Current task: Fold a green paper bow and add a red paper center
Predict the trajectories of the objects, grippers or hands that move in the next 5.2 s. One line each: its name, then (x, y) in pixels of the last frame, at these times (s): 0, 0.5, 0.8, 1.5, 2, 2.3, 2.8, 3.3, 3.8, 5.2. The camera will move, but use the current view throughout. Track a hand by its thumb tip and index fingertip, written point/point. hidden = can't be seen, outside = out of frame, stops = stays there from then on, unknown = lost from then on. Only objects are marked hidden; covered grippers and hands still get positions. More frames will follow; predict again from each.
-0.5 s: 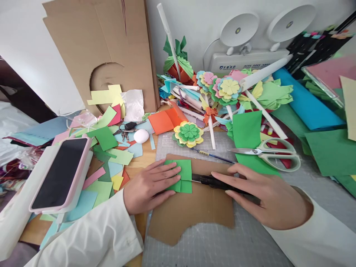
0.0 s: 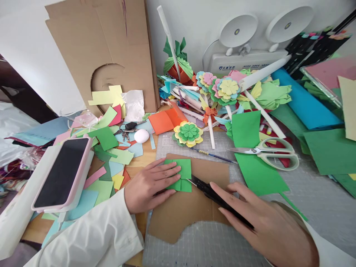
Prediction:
folded green paper bow: (182, 175) (183, 175) (181, 175) (182, 175) (182, 177) (182, 177) (182, 177) (182, 176) (183, 176) (175, 179)
black utility knife: (220, 201) (211, 218) (209, 220) (208, 229) (284, 214) (244, 195) (216, 204) (212, 201) (211, 193) (232, 166)
left hand: (173, 190)/(185, 178) (173, 191)/(185, 178) (174, 191)/(185, 178) (175, 192)/(185, 179) (177, 197)/(184, 179) (175, 197)/(184, 185) (177, 196)/(183, 186) (177, 196)/(183, 186) (176, 197)/(184, 185) (173, 200)/(180, 178)
right hand: (229, 204)/(213, 185) (211, 227)/(207, 198) (209, 229)/(206, 198) (210, 240)/(203, 208) (281, 212)/(268, 196) (261, 206)/(240, 179) (227, 213)/(212, 189) (223, 208)/(213, 192) (224, 196)/(214, 185) (247, 171)/(231, 159)

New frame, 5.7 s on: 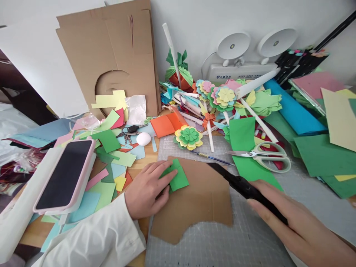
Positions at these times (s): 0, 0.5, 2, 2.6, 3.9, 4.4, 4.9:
black utility knife: (248, 191) (234, 208) (219, 176) (216, 183) (200, 214) (193, 212) (209, 222)
left hand: (166, 187)/(179, 174) (173, 184)/(173, 172) (174, 186)/(182, 178) (173, 186)/(183, 178) (172, 189)/(183, 178) (173, 189)/(184, 179) (170, 186)/(182, 179)
right hand: (252, 202)/(239, 181) (238, 214)/(226, 188) (232, 181)/(214, 165) (227, 187)/(208, 170) (195, 218)/(198, 191) (188, 217)/(193, 192) (209, 235)/(203, 202)

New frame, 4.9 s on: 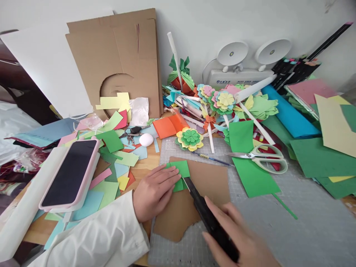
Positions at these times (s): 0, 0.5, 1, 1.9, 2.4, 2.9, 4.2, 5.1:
folded green paper bow: (180, 173) (177, 181) (181, 188) (180, 193) (196, 183) (194, 186) (191, 183) (190, 181)
black utility knife: (210, 220) (267, 187) (274, 183) stops
left hand: (172, 185)/(184, 178) (170, 180)/(177, 162) (172, 183)/(179, 169) (178, 192)/(176, 180) (185, 189)/(190, 193) (190, 194)/(189, 194) (185, 193)/(185, 196) (189, 193)/(185, 195)
right hand: (210, 232)/(204, 201) (272, 202)/(264, 177) (243, 190)/(231, 175) (197, 197)/(184, 188) (211, 193)/(200, 197) (196, 199)/(190, 202) (196, 196)/(195, 201) (197, 191)/(199, 198)

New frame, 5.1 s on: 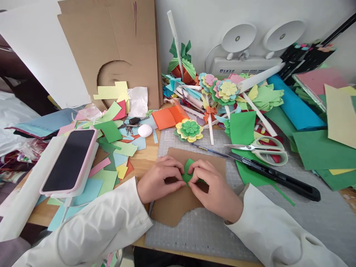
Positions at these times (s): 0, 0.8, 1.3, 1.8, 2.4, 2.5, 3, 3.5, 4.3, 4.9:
folded green paper bow: (187, 171) (187, 172) (188, 171) (194, 171) (188, 185) (188, 187) (189, 187) (187, 188) (188, 194) (190, 200)
left hand: (186, 182)/(181, 184) (181, 181)/(182, 183) (182, 181)/(190, 181) (187, 182)/(185, 171) (181, 176)/(178, 171) (180, 175)/(177, 170) (184, 180)/(180, 181) (186, 183)/(181, 184) (187, 180)/(181, 181) (188, 187)/(181, 197)
right hand: (194, 180)/(196, 186) (195, 180)/(196, 187) (195, 181)/(196, 187) (195, 175)/(199, 182) (200, 177)/(201, 176) (200, 175)/(199, 172) (194, 181)/(193, 179) (195, 184)/(187, 185) (193, 184)/(191, 184) (191, 186)/(190, 194)

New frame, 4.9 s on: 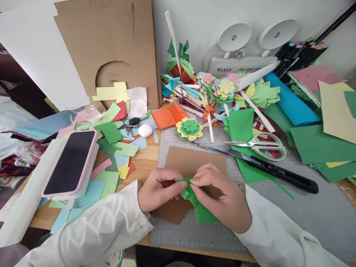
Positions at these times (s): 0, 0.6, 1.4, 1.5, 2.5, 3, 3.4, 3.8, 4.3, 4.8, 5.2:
folded green paper bow: (193, 197) (192, 197) (186, 200) (187, 202) (189, 209) (187, 222) (190, 229) (188, 230) (191, 227) (187, 225) (185, 204)
left hand: (191, 185)/(184, 195) (189, 178)/(183, 193) (189, 184)/(178, 198) (188, 182)/(178, 196) (191, 198)/(181, 213) (188, 204)/(173, 222) (188, 210)/(171, 226) (187, 214)/(174, 228) (188, 209)/(173, 226) (188, 212)/(171, 225) (190, 195)/(176, 205)
right hand: (194, 183)/(193, 191) (194, 183)/(189, 194) (188, 192)/(196, 201) (188, 191)/(196, 201) (188, 193)/(200, 201) (190, 205)/(199, 211) (193, 211)/(199, 215) (194, 209)/(199, 216) (192, 206)/(197, 211) (189, 212)/(197, 214) (188, 192)/(199, 200)

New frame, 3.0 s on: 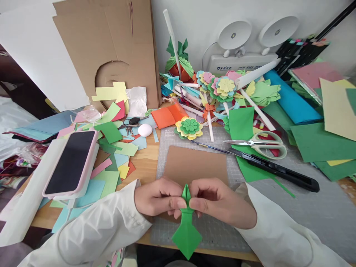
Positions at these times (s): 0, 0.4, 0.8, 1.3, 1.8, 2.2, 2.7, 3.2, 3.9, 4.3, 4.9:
folded green paper bow: (187, 221) (190, 228) (188, 229) (190, 226) (186, 224) (185, 203) (178, 219) (184, 202) (178, 220) (181, 209) (186, 201)
left hand: (187, 203)/(173, 221) (188, 209)/(171, 225) (186, 213)/(173, 227) (187, 208)/(173, 225) (187, 211)/(171, 224) (190, 194)/(176, 204) (187, 208)/(168, 211) (191, 196)/(180, 197) (188, 208)/(180, 207) (190, 202)/(181, 204) (191, 201)/(182, 206)
right hand: (189, 204)/(199, 210) (193, 210)/(199, 214) (193, 208)/(198, 215) (192, 205)/(196, 210) (188, 211)/(196, 213) (188, 191)/(199, 199) (191, 192)/(196, 196) (192, 179)/(200, 188) (195, 194)/(194, 196) (193, 185)/(195, 190) (193, 184)/(199, 192)

